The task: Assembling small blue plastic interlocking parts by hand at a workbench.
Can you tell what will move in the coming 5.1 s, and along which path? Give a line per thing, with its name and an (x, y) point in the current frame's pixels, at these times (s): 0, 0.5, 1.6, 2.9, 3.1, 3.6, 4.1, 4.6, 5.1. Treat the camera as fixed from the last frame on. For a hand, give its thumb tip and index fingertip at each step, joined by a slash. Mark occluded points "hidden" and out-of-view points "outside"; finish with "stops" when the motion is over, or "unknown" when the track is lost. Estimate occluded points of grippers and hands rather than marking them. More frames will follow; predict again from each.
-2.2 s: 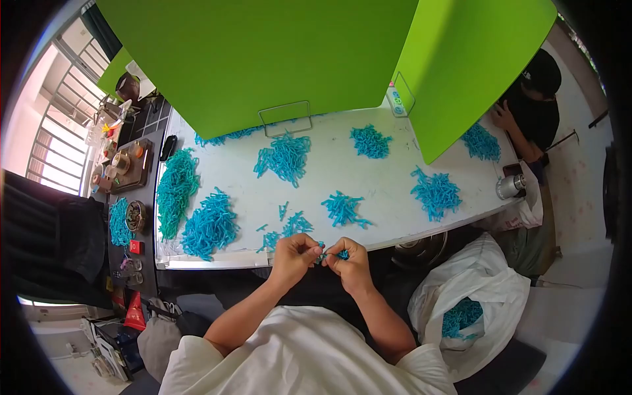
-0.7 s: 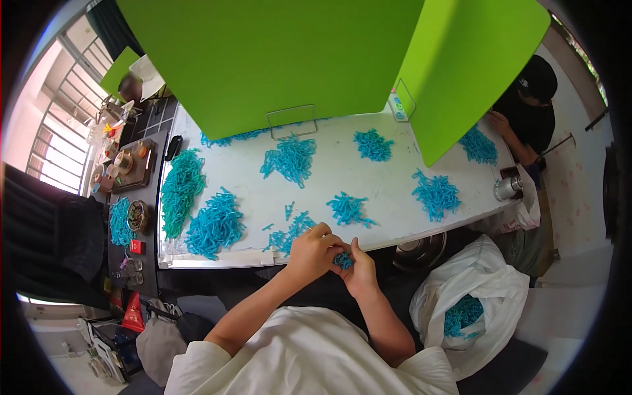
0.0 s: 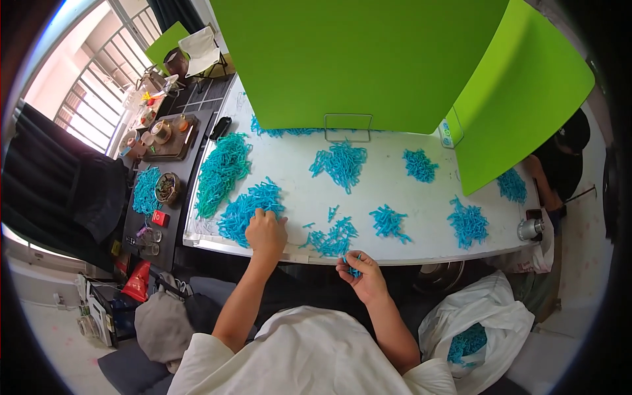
handful of small blue plastic clips: (354, 272) (358, 264) (373, 260) (379, 266) (364, 268) (350, 273) (348, 266) (350, 275) (341, 260)
blue plastic stem piece: hidden (289, 224) (353, 260) hidden hidden hidden hidden hidden hidden
blue plastic stem piece: hidden hidden hidden hidden hidden hidden hidden (279, 233) (295, 236)
left hand: (281, 222)/(273, 222) (293, 232)/(287, 231) (355, 257)/(352, 259) (381, 254)/(386, 250) (364, 253)/(367, 252) (344, 261)/(348, 256) (320, 257)/(318, 252) (280, 241)/(276, 230) (285, 241)/(285, 232)
right hand: (351, 257)/(348, 257) (348, 260)/(346, 258) (357, 263)/(363, 261) (399, 247)/(378, 249) (380, 246)/(359, 250) (365, 249)/(342, 255) (339, 260)/(337, 260) (342, 260)/(340, 260) (328, 256)/(328, 255)

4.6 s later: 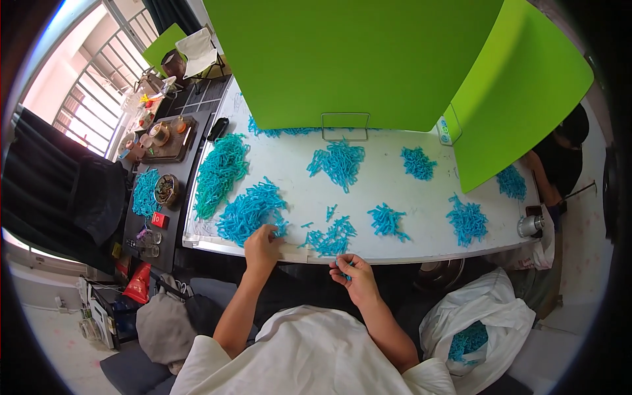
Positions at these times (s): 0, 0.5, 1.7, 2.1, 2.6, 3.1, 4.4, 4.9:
handful of small blue plastic clips: (349, 275) (340, 259) (362, 262) (364, 260) (372, 261) (374, 259) (386, 265) (359, 262)
blue plastic stem piece: (278, 233) (294, 236) (339, 261) (342, 261) (355, 261) (353, 259) (381, 225) hidden
left hand: (279, 241)/(275, 230) (284, 240)/(283, 232) (335, 254)/(336, 256) (341, 254)/(341, 255) (352, 253)/(352, 255) (352, 251)/(350, 254) (380, 228)/(380, 223) (350, 256)/(355, 253)
right hand: (341, 259)/(339, 259) (327, 256)/(327, 255) (345, 260)/(349, 260) (348, 261)/(352, 259) (357, 261)/(363, 262) (358, 260)/(363, 259) (406, 248)/(382, 249) (376, 240)/(351, 243)

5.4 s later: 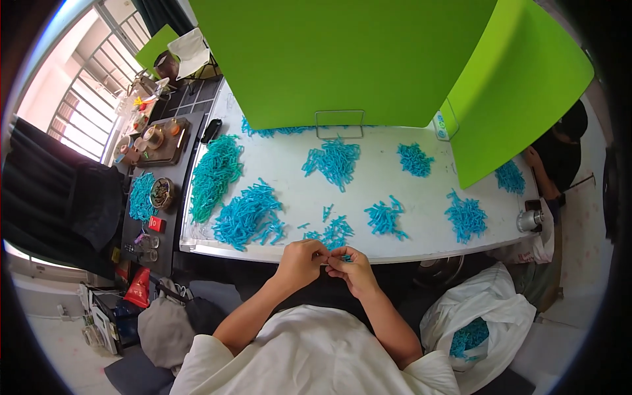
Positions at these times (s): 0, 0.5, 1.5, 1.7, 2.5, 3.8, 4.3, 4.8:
handful of small blue plastic clips: (346, 259) (340, 258) (323, 242) (328, 247) (343, 245) (356, 251) (358, 254) (384, 266)
blue plastic stem piece: hidden (273, 239) (287, 238) (301, 244) (325, 248) (332, 251) (338, 255) (371, 233)
left hand: (322, 258)/(324, 255) (277, 243)/(272, 239) (282, 229)/(284, 221) (294, 236)/(298, 236) (319, 246)/(319, 250) (329, 244)/(329, 245) (331, 249)/(331, 250) (368, 232)/(365, 230)
right hand: (332, 257)/(330, 254) (326, 256)/(321, 253) (306, 239)/(306, 238) (311, 246)/(313, 244) (328, 245)/(334, 245) (339, 253)/(345, 252) (340, 254)/(348, 253) (386, 249)/(377, 251)

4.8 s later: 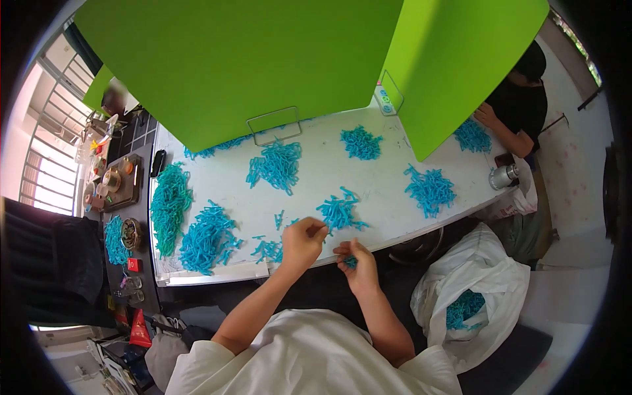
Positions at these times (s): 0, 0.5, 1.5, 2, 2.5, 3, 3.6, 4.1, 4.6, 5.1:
handful of small blue plastic clips: (351, 261) (334, 263) (308, 271) (295, 274) (298, 277) (298, 274) (323, 271) (358, 272) (326, 272) (300, 276)
blue plastic stem piece: hidden hidden (260, 247) (271, 268) (275, 269) (277, 273) (306, 263) (332, 234) hidden hidden
left hand: (325, 231)/(322, 229) (324, 255)/(330, 250) (261, 254)/(257, 246) (266, 264)/(270, 258) (270, 265)/(274, 263) (274, 265)/(275, 266) (305, 262)/(301, 266) (334, 240)/(329, 233) (305, 259)/(305, 259) (242, 250)/(236, 243)
right hand: (348, 243)/(341, 247) (349, 237)/(325, 245) (295, 275)/(293, 273) (277, 270)/(277, 268) (280, 273)/(282, 269) (281, 273)/(284, 272) (307, 268)/(312, 269) (365, 251)/(352, 256) (327, 252)/(315, 254) (292, 257)/(290, 259)

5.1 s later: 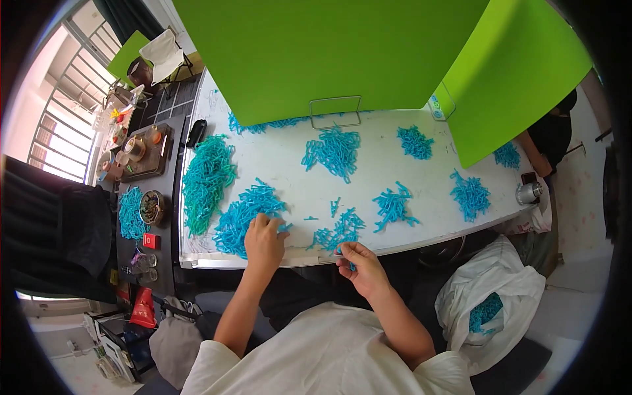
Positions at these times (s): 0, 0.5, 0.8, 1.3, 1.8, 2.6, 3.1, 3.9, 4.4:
handful of small blue plastic clips: (352, 267) (343, 260) (337, 255) (372, 271) (396, 282) (399, 312) (392, 330) (379, 306) (362, 283)
blue plastic stem piece: (284, 228) (312, 250) (316, 267) hidden hidden hidden hidden hidden (321, 290)
left hand: (289, 235)/(284, 228) (309, 252)/(307, 247) (322, 253)/(323, 252) (279, 276)/(281, 275) (282, 307)/(287, 303) (314, 288)/(315, 281) (328, 291)/(329, 285) (326, 272)/(326, 266) (318, 287)/(322, 284)
right hand: (346, 247)/(342, 248) (330, 244)/(327, 247) (326, 254)/(325, 253) (390, 246)/(389, 247) (389, 282)/(389, 282) (390, 315)/(390, 315) (382, 332)/(383, 332) (370, 310)/(370, 308) (354, 286)/(352, 285)

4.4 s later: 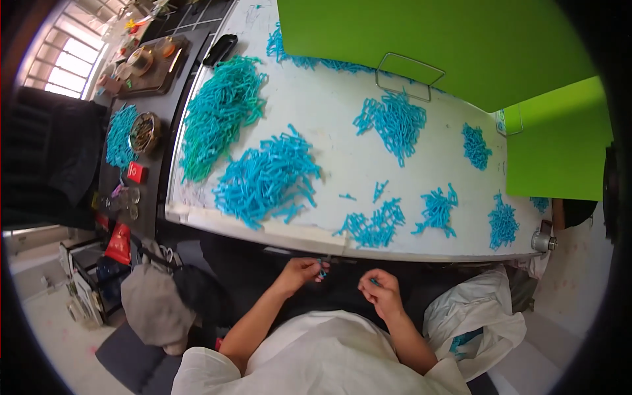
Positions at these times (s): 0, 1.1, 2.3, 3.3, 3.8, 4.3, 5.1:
handful of small blue plastic clips: (374, 281) (413, 277) (385, 302) (402, 287) (420, 276) (420, 279) (365, 270)
blue plastic stem piece: (323, 271) (249, 228) (368, 302) (398, 291) (455, 215) (472, 218) (472, 218)
left hand: (321, 268)/(325, 263) (246, 219)/(247, 215) (362, 294)/(363, 294) (383, 288)/(385, 288) (445, 218)/(444, 208) (427, 265)/(432, 260) (347, 250)/(354, 248)
right hand: (365, 282)/(363, 280) (407, 272)/(408, 272) (374, 302)/(375, 299) (388, 291)/(392, 289) (437, 261)/(420, 258) (444, 263)/(421, 253) (370, 248)/(358, 242)

